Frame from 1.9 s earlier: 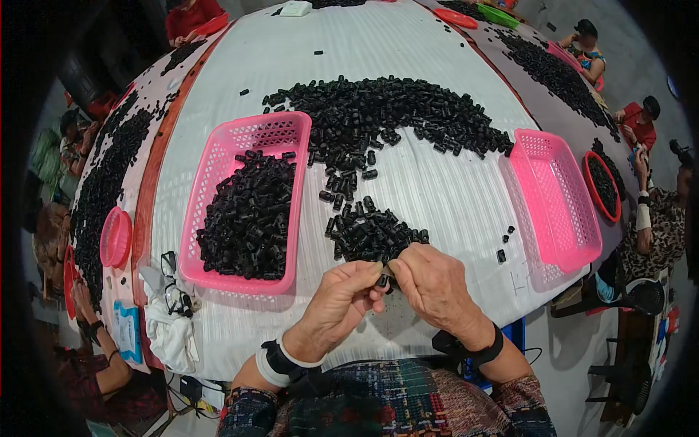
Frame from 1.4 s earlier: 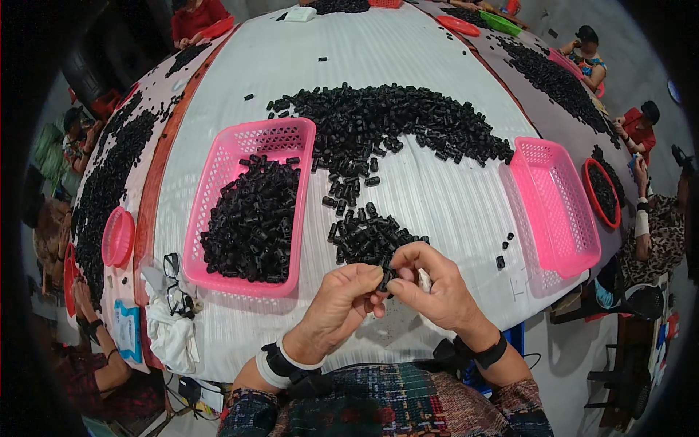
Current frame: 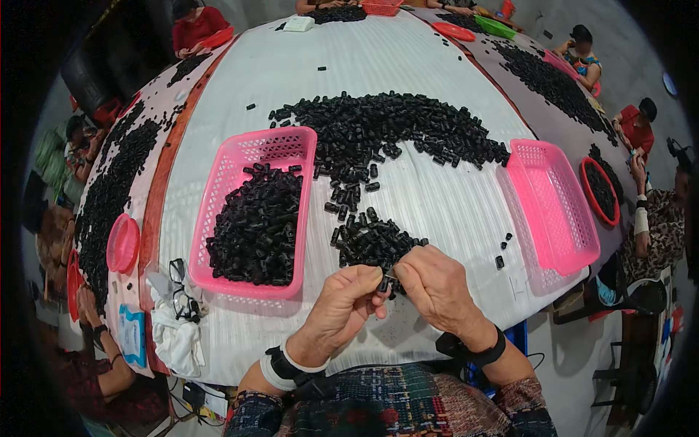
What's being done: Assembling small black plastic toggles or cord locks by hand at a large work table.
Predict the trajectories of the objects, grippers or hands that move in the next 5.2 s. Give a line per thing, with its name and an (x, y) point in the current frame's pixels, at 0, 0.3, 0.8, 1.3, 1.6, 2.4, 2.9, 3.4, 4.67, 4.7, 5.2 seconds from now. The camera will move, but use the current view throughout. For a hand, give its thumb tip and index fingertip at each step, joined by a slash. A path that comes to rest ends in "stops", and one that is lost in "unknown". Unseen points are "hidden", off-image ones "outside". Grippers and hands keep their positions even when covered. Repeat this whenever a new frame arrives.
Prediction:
small trimming knife with white-wrapped handle: (392, 272) (391, 272) (390, 275) (420, 279) (438, 262) (397, 288) (433, 273) (422, 278) (401, 314) stops
black plastic toggle: (386, 282) (384, 282) (384, 275) (395, 283) (400, 274) hidden hidden hidden hidden hidden hidden
black plastic toggle: hidden hidden hidden hidden hidden hidden (408, 275) (388, 288) (374, 274) stops
left hand: (375, 272)/(382, 281) (374, 272)/(381, 280) (375, 266)/(382, 273) (387, 277)/(396, 284) (386, 273)/(392, 277) (239, 220)/(252, 207) (352, 256)/(362, 252) (388, 300)/(394, 281) (362, 267)/(378, 271) stops
right hand: (401, 268)/(403, 270) (398, 269)/(404, 272) (396, 275)/(407, 280) (391, 290)/(397, 278) (413, 263)/(414, 265) (404, 297)/(408, 282) (409, 287)/(414, 270) (392, 289)/(387, 285) (382, 285)/(379, 272) stops

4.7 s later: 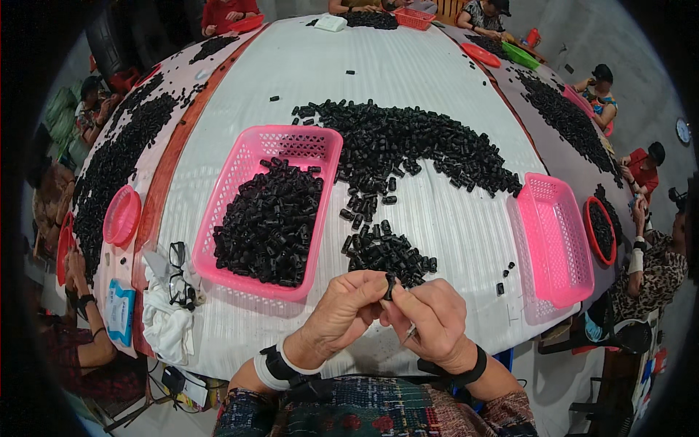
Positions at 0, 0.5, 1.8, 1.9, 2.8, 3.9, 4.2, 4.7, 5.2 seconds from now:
small trimming knife with white-wrapped handle: (412, 330) (412, 329) (430, 300) (428, 303) (415, 329) (405, 286) (401, 288) (398, 288) (407, 280)
right hand: (394, 299)/(398, 288) (395, 299)/(399, 285) (393, 301)/(398, 268) (391, 302)/(399, 268) (396, 301)/(400, 288) (412, 285)/(411, 292) (405, 286)/(410, 291) (406, 281)/(409, 286) (412, 276)/(417, 286)

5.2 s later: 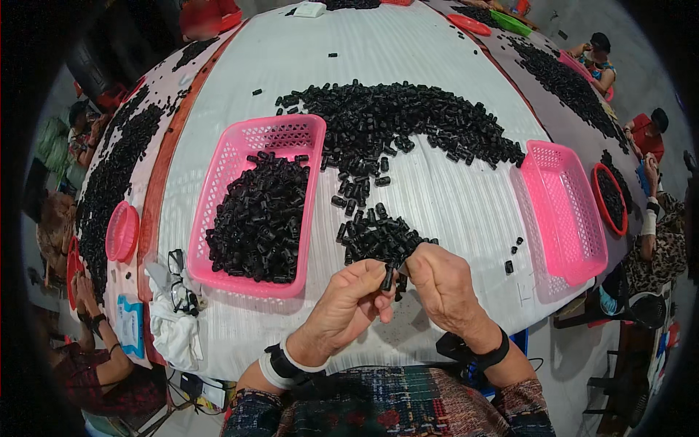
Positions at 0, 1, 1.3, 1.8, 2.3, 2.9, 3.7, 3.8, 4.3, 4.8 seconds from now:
small trimming knife with white-wrapped handle: (403, 268) (399, 268) (396, 270) (391, 278) (404, 316) (409, 324) (399, 277) stops
right hand: (407, 263)/(414, 272) (403, 265)/(410, 273) (405, 262)/(412, 271) (396, 273)/(405, 279) (396, 292)/(400, 270) (392, 295)/(396, 286) (406, 275)/(410, 279) (405, 275)/(410, 279) (402, 276)/(409, 280) (405, 270)/(414, 276)

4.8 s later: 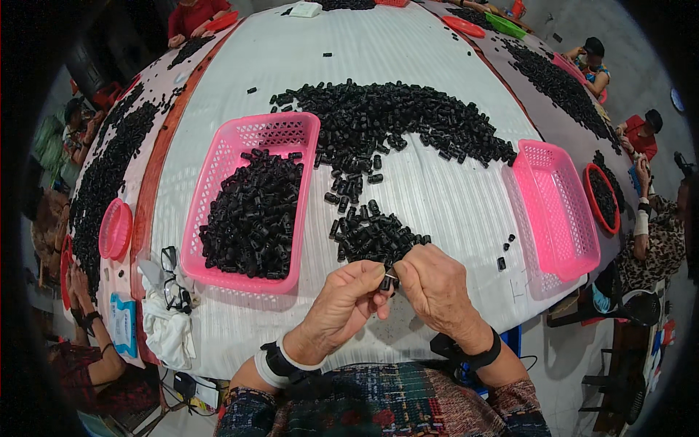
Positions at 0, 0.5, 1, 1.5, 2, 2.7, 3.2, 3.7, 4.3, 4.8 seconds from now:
small trimming knife with white-wrapped handle: (393, 274) (397, 271) (394, 272) (417, 298) (408, 313) (415, 281) (389, 272) (397, 321) (416, 300) (412, 325)
black plastic toggle: hidden hidden hidden hidden hidden hidden hidden (381, 291) (387, 278) (386, 282)
left hand: (376, 269)/(387, 273) (377, 265)/(384, 276) (376, 266)/(384, 277) (378, 260)/(391, 269) (379, 264)/(393, 274) (221, 204)/(247, 197) (226, 207)/(247, 198) (374, 273)/(387, 276) (375, 269)/(392, 266) (372, 275)/(386, 269)
right hand: (398, 266)/(407, 272) (402, 266)/(406, 272) (398, 265)/(402, 272) (393, 286)/(404, 266) (396, 289)/(395, 273) (413, 285)/(410, 270) (404, 277)/(406, 270) (402, 296)/(390, 273) (384, 292)/(384, 257) (386, 299)/(389, 278)

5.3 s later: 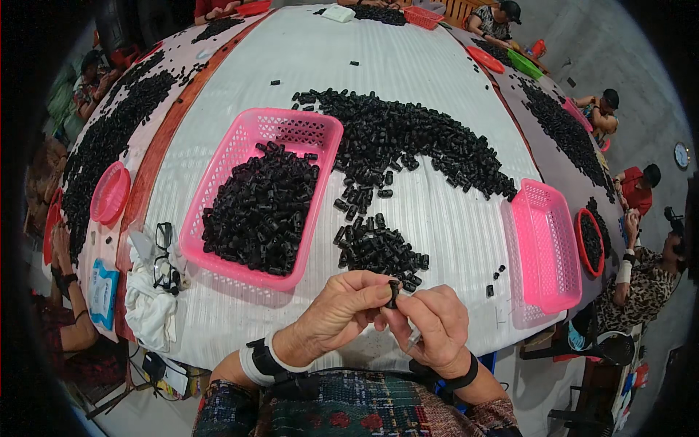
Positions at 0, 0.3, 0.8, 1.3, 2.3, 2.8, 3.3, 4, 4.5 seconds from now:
small trimming knife with white-wrapped handle: (415, 339) (415, 339) (415, 339) (416, 338) (420, 338) (418, 336) (418, 336) (408, 291) (401, 293)

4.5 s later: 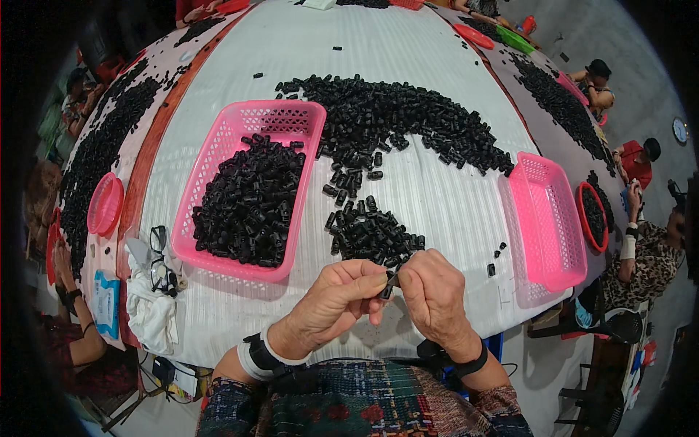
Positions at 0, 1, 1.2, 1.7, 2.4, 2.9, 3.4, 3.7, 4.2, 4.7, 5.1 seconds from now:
small trimming knife with white-wrapped handle: (394, 277) (393, 274) (393, 274) (398, 266) (391, 269) (395, 267) (389, 267) (386, 268) (392, 268) (410, 292) (401, 307)
black plastic toggle: (388, 286) (385, 282) (385, 280) (384, 273) (383, 277) (385, 273) (382, 272) (380, 271) (384, 275) (384, 267) (384, 269)
left hand: (378, 276)/(387, 279) (376, 269)/(386, 278) (376, 267)/(386, 276) (374, 263)/(384, 268) (375, 266)/(384, 269) (380, 264)/(384, 276) (375, 260)/(383, 272) stops
right hand: (399, 270)/(405, 278) (398, 265)/(402, 274) (397, 265)/(400, 272) (402, 260)/(405, 267) (395, 262)/(402, 269) (401, 259)/(402, 266) (395, 258)/(398, 266) (390, 263)/(395, 268) (396, 261)/(402, 266) (382, 280)/(397, 253) (385, 279)/(392, 264)

